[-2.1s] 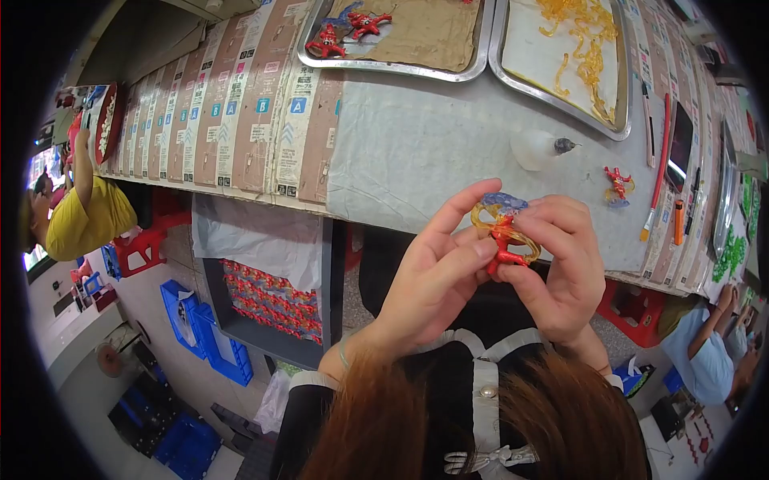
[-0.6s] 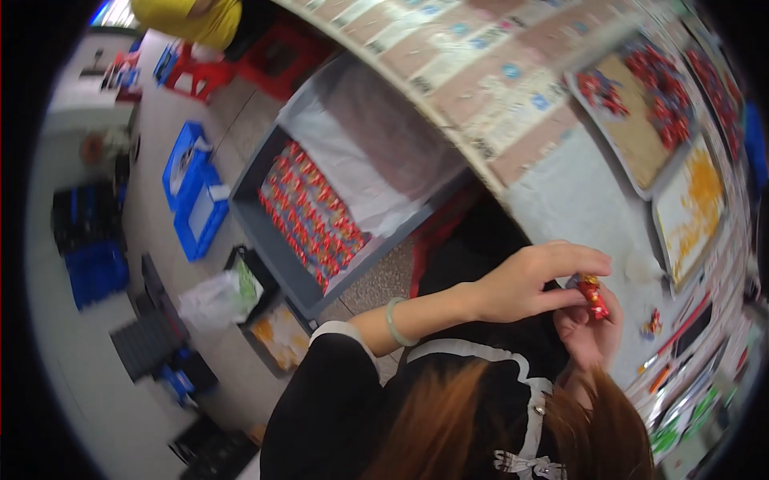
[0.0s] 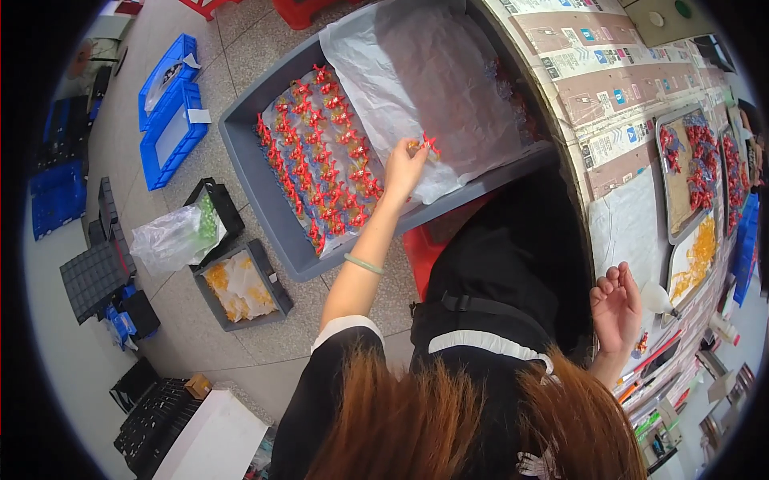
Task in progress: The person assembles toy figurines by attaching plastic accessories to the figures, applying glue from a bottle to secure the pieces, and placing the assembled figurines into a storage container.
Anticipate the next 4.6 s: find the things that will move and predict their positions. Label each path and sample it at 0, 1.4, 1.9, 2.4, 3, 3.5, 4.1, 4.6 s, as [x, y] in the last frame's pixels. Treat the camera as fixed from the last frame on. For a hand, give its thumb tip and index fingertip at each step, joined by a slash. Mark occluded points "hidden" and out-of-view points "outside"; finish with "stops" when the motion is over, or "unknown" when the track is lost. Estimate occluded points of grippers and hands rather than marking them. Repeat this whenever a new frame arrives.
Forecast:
red figurine with blue base and yellow swirl: [642, 344] [637, 349] [632, 354] [628, 362] [633, 363] [632, 357] [638, 354] [637, 354]
left hand: [424, 149]/[416, 144] [622, 138]/[624, 132] [634, 346]/[640, 338] [638, 355]/[641, 348] [640, 351]/[645, 342] [638, 351]/[645, 336] [645, 342]/[644, 339] [646, 335]/[644, 335]
right hand: [629, 274]/[625, 265] [628, 350]/[640, 355] [622, 359]/[641, 371] [629, 374]/[636, 366] [631, 378]/[641, 377] [617, 363]/[639, 359] [634, 373]/[639, 349] [624, 374]/[643, 352]

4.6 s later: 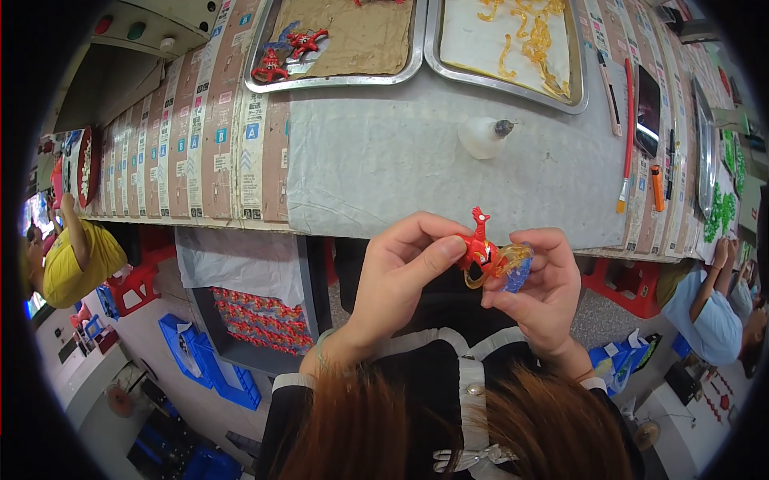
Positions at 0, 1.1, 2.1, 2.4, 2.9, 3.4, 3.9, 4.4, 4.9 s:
red figurine with blue base and yellow swirl: [494, 257] [365, 237] hidden hidden hidden hidden hidden hidden hidden
red figurine with blue base: [270, 65] [270, 65] [270, 65] [270, 65] [264, 63] [266, 52] [329, 105] [383, 123] [443, 153]
translucent yellow swirl accessory: hidden hidden hidden hidden hidden hidden hidden outside [470, 161]
white plastic glue bottle: [483, 137] [483, 137] [483, 137] [483, 137] [533, 137] [558, 127] [585, 116] [615, 106] [615, 106]
left hand: [453, 241]/[463, 235] [381, 263]/[368, 210] [214, 171]/[217, 171] [181, 241]/[181, 247] [261, 62]/[254, 44] [268, 44]/[264, 39] [314, 93]/[326, 73] [372, 134]/[363, 97] [428, 164]/[424, 121]
right hand: [491, 304]/[511, 236] [382, 274]/[359, 244] [416, 230]/[406, 197] [439, 240]/[437, 221] [519, 147]/[543, 133] [573, 53]/[600, 33] [490, 21]/[487, 2] [502, 5]/[500, 1] [480, 162]/[472, 152]

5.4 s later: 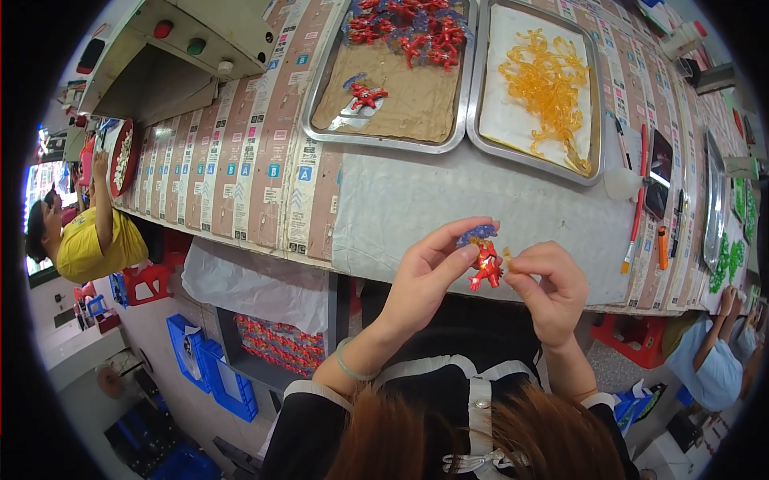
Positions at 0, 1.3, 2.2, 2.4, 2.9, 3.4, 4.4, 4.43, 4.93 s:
red figurine with blue base: [484, 258] [476, 261] [480, 248] [475, 249] [464, 253] [455, 235] [446, 228] [447, 229] [445, 235]
translucent yellow swirl accessory: [501, 256] [477, 256] [475, 250] [468, 248] hidden hidden hidden hidden hidden
left hand: [473, 247]/[486, 218] [471, 264]/[483, 230] [479, 267]/[488, 221] [473, 266]/[484, 221] [455, 249]/[469, 225] [454, 219]/[471, 201] [446, 209]/[459, 192] stops
right hand: [508, 279]/[512, 266] [480, 272]/[489, 268] [487, 265]/[495, 262] [484, 266]/[490, 264] [476, 258]/[481, 257] [550, 211]/[552, 203] [507, 228]/[511, 213] [507, 230]/[511, 214] [529, 231]/[545, 202]

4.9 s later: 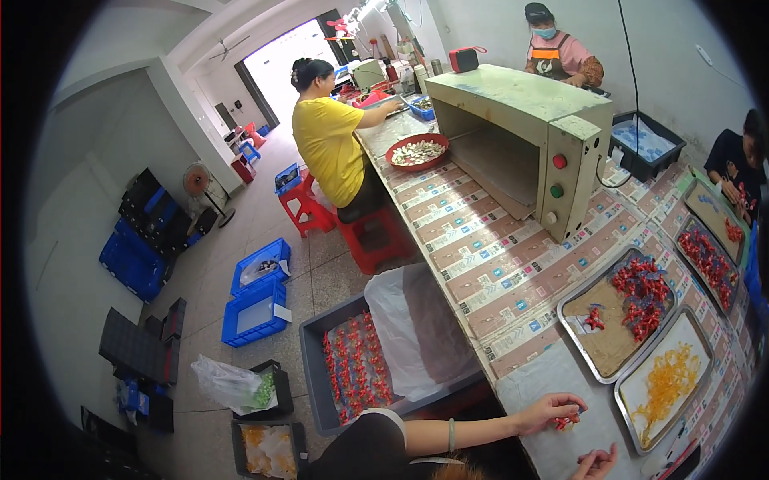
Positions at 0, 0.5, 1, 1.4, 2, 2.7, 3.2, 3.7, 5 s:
red figurine with blue base: [566, 418] [567, 416] [568, 421] [570, 420] [568, 424] [569, 433] [583, 426] [586, 431] [587, 443]
left hand: [577, 409]/[587, 406] [577, 407]/[587, 405] [578, 412]/[589, 405] [577, 412]/[589, 407] [581, 413]/[591, 411] [576, 423]/[587, 422] [589, 409]/[599, 412] [592, 417]/[603, 415] [574, 447]/[602, 433]
right hand: [596, 451]/[615, 442] [631, 454]/[655, 447] [575, 428]/[589, 418] [572, 427]/[581, 417] [581, 426]/[583, 422] [581, 438]/[581, 436] [593, 441]/[594, 431] [589, 448]/[592, 438] [579, 452]/[593, 445]

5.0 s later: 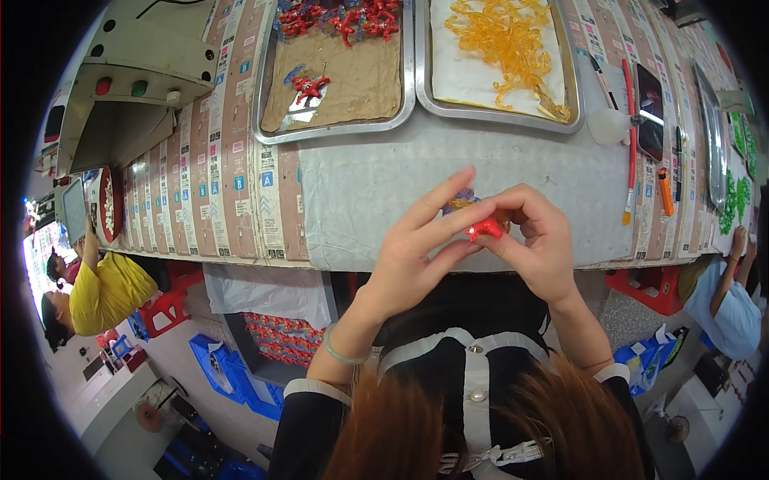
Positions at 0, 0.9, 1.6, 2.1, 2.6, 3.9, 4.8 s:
red figurine with blue base: [476, 220] [462, 210] [465, 220] [471, 238] [471, 248] [486, 239] [504, 244]
translucent yellow swirl accessory: [461, 206] [477, 211] [472, 219] [469, 225] [468, 236] [503, 258] [512, 241]
left hand: [466, 240]/[478, 193] [468, 212]/[469, 211] [472, 229]/[473, 200] [438, 213]/[469, 195] [440, 232]/[468, 203] [475, 247]/[470, 215] [470, 245]/[470, 226]
right hand: [483, 236]/[490, 211] [496, 216]/[495, 208] [493, 244]/[492, 226] [490, 268]/[496, 265] [494, 279]/[500, 277] [497, 254]/[508, 243] [506, 266]/[508, 222]

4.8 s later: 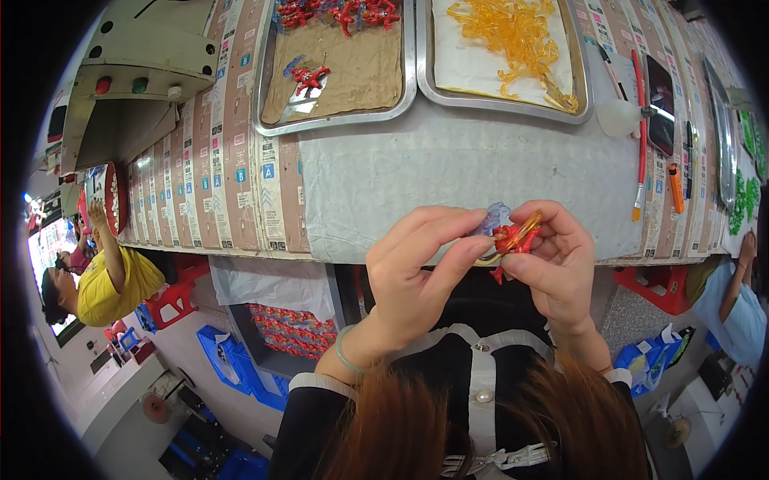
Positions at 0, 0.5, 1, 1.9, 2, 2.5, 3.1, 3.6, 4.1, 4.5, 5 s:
red figurine with blue base: [508, 238] [501, 231] [472, 218] [462, 217] [464, 218] [455, 208] [448, 202] [453, 208] [457, 214] [461, 234] [471, 233]
translucent yellow swirl accessory: [517, 234] [501, 224] [472, 210] [470, 211] [471, 212] [461, 222] [453, 214] [457, 211] [461, 208] [462, 222] [473, 221]
white plastic glue bottle: [619, 118] [619, 118] [624, 117] [573, 282] [572, 285] [565, 289] [549, 293] [547, 295] [609, 231] [608, 167] [609, 163]
left hand: [473, 238]/[472, 217] [488, 245]/[487, 193] [447, 219]/[455, 176] [467, 242]/[460, 197] [469, 243]/[461, 198] [471, 242]/[458, 193] [465, 226]/[450, 190] unknown
right hand: [511, 261]/[513, 214] [503, 244]/[495, 219] [615, 128]/[634, 122] [550, 309]/[596, 260] [547, 315]/[597, 265] [539, 315]/[591, 267] [519, 312]/[574, 278] [514, 316]/[573, 281] [605, 260]/[625, 214] [601, 173]/[623, 159] [507, 243]/[505, 221]

